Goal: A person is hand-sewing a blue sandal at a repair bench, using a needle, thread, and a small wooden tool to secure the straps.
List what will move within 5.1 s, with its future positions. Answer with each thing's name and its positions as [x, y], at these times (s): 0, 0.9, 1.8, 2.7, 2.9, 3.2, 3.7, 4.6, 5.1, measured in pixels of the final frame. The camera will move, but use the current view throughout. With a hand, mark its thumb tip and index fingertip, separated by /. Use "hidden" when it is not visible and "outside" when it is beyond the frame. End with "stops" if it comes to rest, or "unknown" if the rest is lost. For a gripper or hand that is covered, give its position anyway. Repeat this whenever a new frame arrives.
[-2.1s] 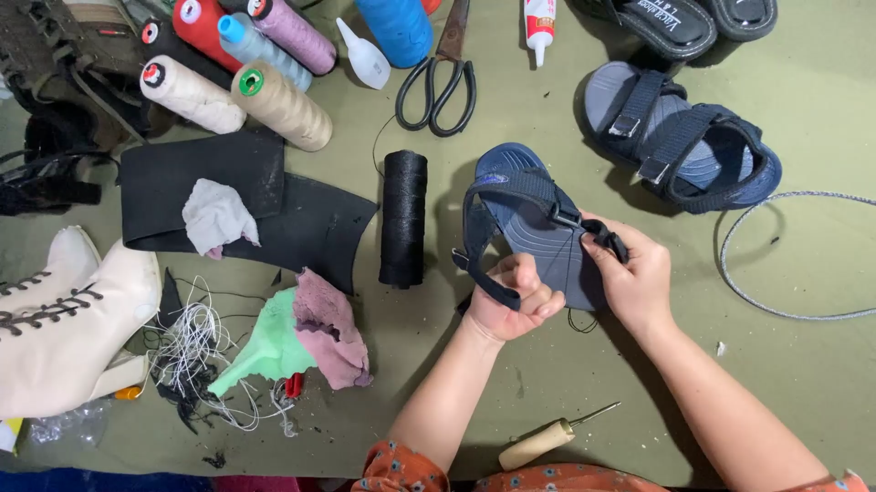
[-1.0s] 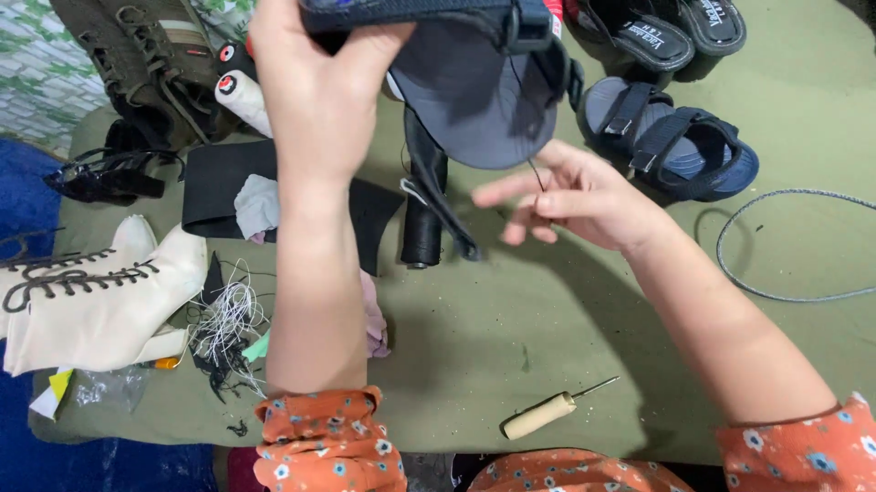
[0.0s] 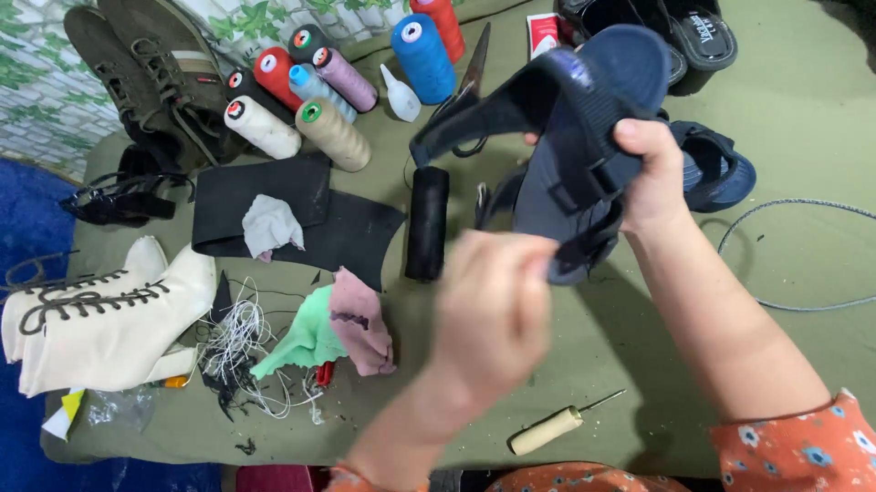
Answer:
blue strapped sandal: [589, 153] [587, 188] [571, 229] [634, 147] [650, 105] [610, 71] [593, 98] [588, 138] [589, 144]
black thread strand: hidden [555, 345] [545, 294] [593, 317] [568, 294] [577, 229] [519, 255] [515, 267] [523, 293]
left hand: [532, 266]/[547, 252] [565, 253]/[570, 284] [551, 250]/[545, 277] [572, 376]/[561, 387] [537, 358]/[524, 379] [539, 250]/[501, 184] [522, 254]/[525, 283] [504, 287]/[501, 312] [507, 317]/[500, 346]
right hand: [625, 132]/[559, 103] [629, 159]/[556, 171] [580, 224]/[540, 146] [699, 92]/[617, 83] [719, 44]/[621, 51] [636, 45]/outside [577, 43]/[685, 15] [579, 34]/[638, 10] [666, 59]/[651, 61]

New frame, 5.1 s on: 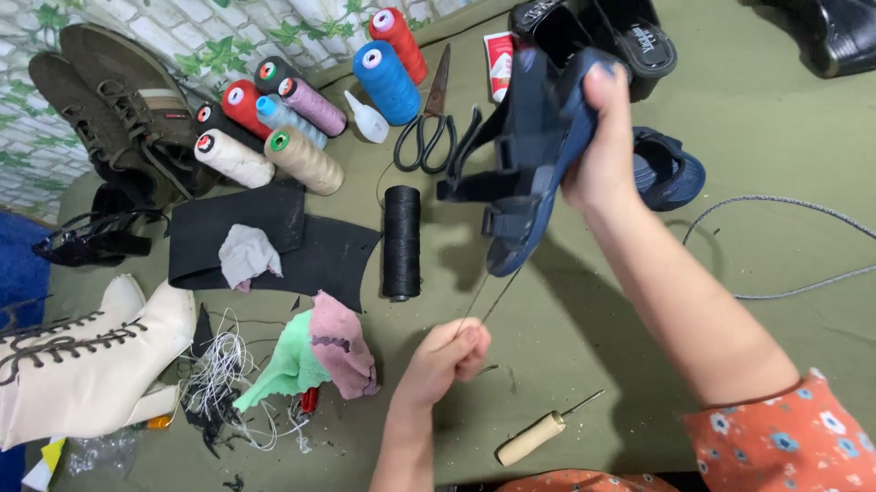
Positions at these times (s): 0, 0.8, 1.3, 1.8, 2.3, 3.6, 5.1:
blue strapped sandal: [537, 157] [507, 294] [489, 280] [518, 295] [508, 286] [508, 293] [485, 286]
wooden-handled awl: [534, 437] [534, 437] [534, 437] [534, 437] [534, 437] [464, 398] hidden
black thread strand: [493, 303] [521, 333] [540, 353] [540, 353] [583, 294] stops
left hand: [480, 328]/[475, 358] [465, 273]/[437, 221] [447, 250]/[418, 218] [455, 291]/[448, 239] [435, 280]/[432, 242] [454, 388]/[438, 364] [450, 296]/[466, 294]
right hand: [594, 75]/[584, 77] [515, 205]/[466, 207] [549, 307]/[507, 242] [549, 274]/[557, 292] [608, 309]/[624, 328] [564, 288]/[556, 262] [517, 334]/[538, 304]

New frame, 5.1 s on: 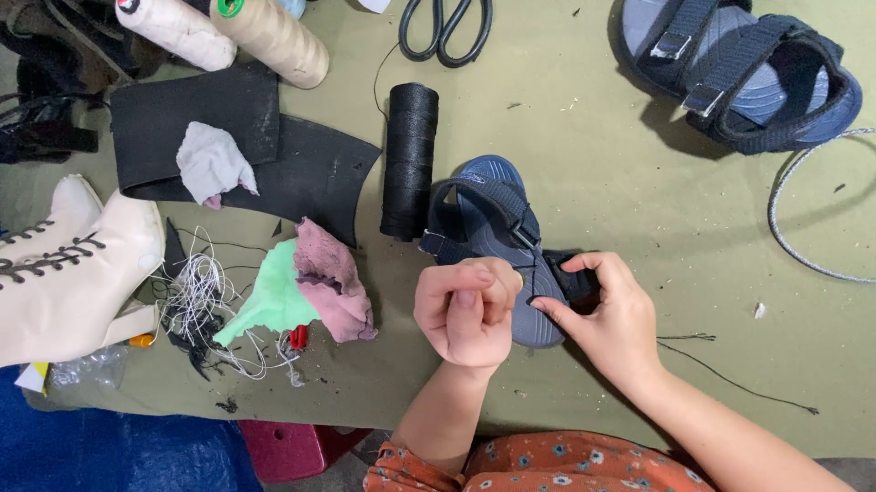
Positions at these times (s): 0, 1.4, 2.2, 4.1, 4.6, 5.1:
blue strapped sandal: [506, 239] [507, 239] [505, 239] [492, 205] stops
left hand: [467, 283]/[491, 284] [485, 284]/[513, 284] [495, 281]/[529, 279] [494, 304]/[499, 292] [527, 289]/[531, 302] [508, 312]/[507, 303]
right hand: [539, 302]/[572, 269] [540, 301]/[573, 269] [540, 301]/[572, 267] [466, 300]/[458, 275] [502, 288]/[497, 266] [516, 263]/[511, 245]

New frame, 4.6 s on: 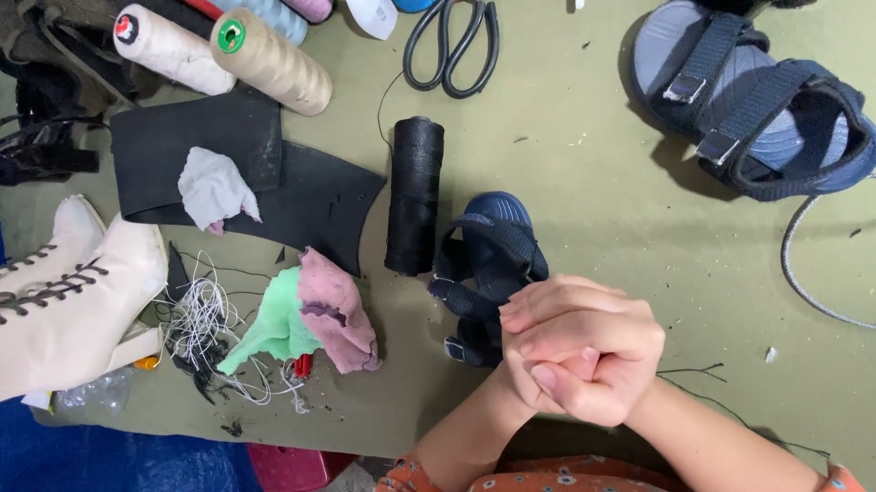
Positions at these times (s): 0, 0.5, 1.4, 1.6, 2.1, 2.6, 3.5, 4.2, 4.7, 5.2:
blue strapped sandal: [493, 262] [493, 262] [493, 262] [493, 262] [585, 435] [606, 444] [575, 405] [548, 381] [569, 349] [568, 341]
wooden-handled awl: hidden hidden hidden [498, 380] [480, 406] [511, 401] [498, 404] [486, 387] [502, 378] [506, 374]
left hand: [532, 334]/[535, 345] [513, 364]/[512, 354] [531, 363]/[550, 343] [495, 409]/[473, 372] [477, 423]/[486, 402] [510, 408]/[510, 387] [513, 421]/[485, 415] [496, 401]/[470, 391] [511, 395]/[475, 386] [515, 393]/[480, 388]
right hand: [509, 362]/[503, 338] [522, 335]/[518, 315] [539, 300]/[515, 276] [556, 218]/[539, 211] [481, 317]/[473, 271] [545, 327]/[550, 328] [592, 450]/[586, 319] [537, 457]/[536, 336] [546, 451]/[535, 345] [546, 450]/[534, 350]

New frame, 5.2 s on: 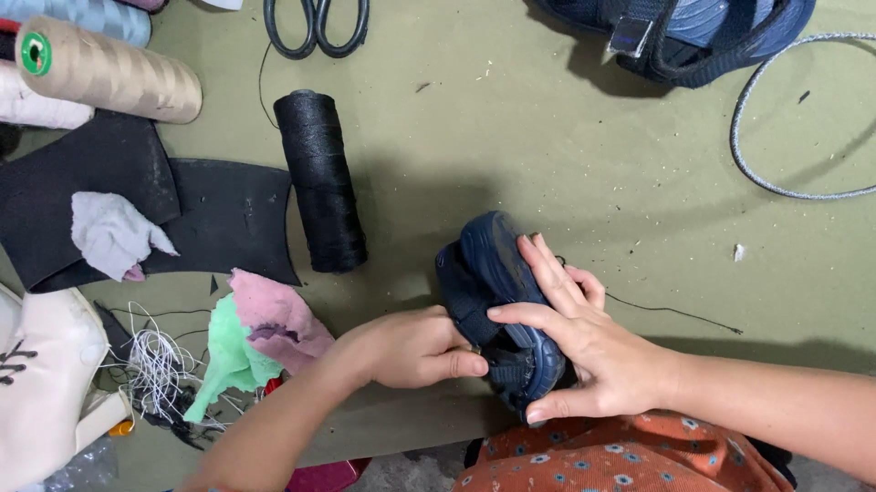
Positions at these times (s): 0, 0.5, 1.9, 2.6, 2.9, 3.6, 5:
blue strapped sandal: [506, 307] [507, 307] [594, 223] [568, 300] [565, 293] [559, 296] [559, 297]
wooden-handled awl: [472, 347] hidden hidden [492, 337] [501, 324] [510, 319] [523, 331]
left hand: [483, 366]/[450, 369] [486, 366]/[458, 371] [564, 291]/[560, 277] [510, 348]/[484, 327] [517, 341]/[484, 325] [521, 330]/[502, 326] [531, 344]/[496, 329]
right hand: [525, 418]/[491, 317] [525, 416]/[493, 317] [555, 421]/[543, 276] [560, 414]/[564, 319] [557, 404]/[568, 317] [566, 410]/[565, 322] [577, 411]/[570, 319]

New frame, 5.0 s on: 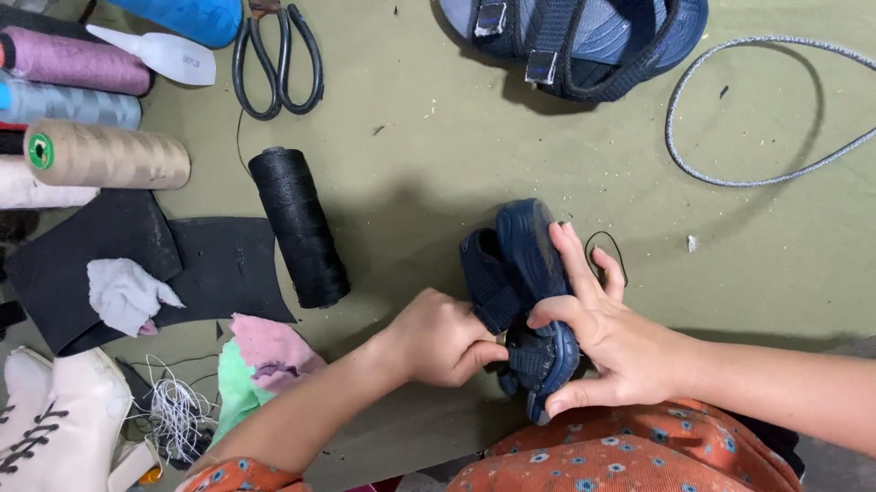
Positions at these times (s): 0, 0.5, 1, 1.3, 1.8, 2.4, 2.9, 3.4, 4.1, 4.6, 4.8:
blue strapped sandal: [527, 303] [529, 305] [523, 304] [523, 308] [478, 291] [480, 285] [477, 286] [479, 279] [483, 277] [471, 255] [465, 250]
wooden-handled awl: [498, 339] [501, 342] [503, 342] [503, 342] [448, 329] [446, 327] [463, 330] [472, 324] [480, 327] [470, 302] [466, 297]
black thread strand: [612, 243] [612, 243] [612, 243] [612, 243] [606, 214] [598, 174] [583, 206] [536, 210] [548, 219] [532, 178] [521, 176]
left hand: [505, 351]/[474, 340] [507, 353]/[463, 345] [509, 355]/[479, 355] [505, 354]/[478, 354] [457, 344]/[436, 358] [459, 334]/[432, 361] [476, 334]/[455, 364] [485, 326]/[469, 358] [497, 331]/[479, 353] [486, 307]/[473, 335] [479, 301]/[475, 325]
right hand: [547, 409]/[533, 323] [547, 410]/[537, 327] [544, 411]/[530, 330] [544, 411]/[525, 326] [548, 322]/[517, 242] [696, 133]/[680, 159] [578, 174]/[586, 189] [530, 247]/[519, 241] [541, 263]/[543, 264] [544, 212]/[522, 216] [542, 215]/[514, 219]

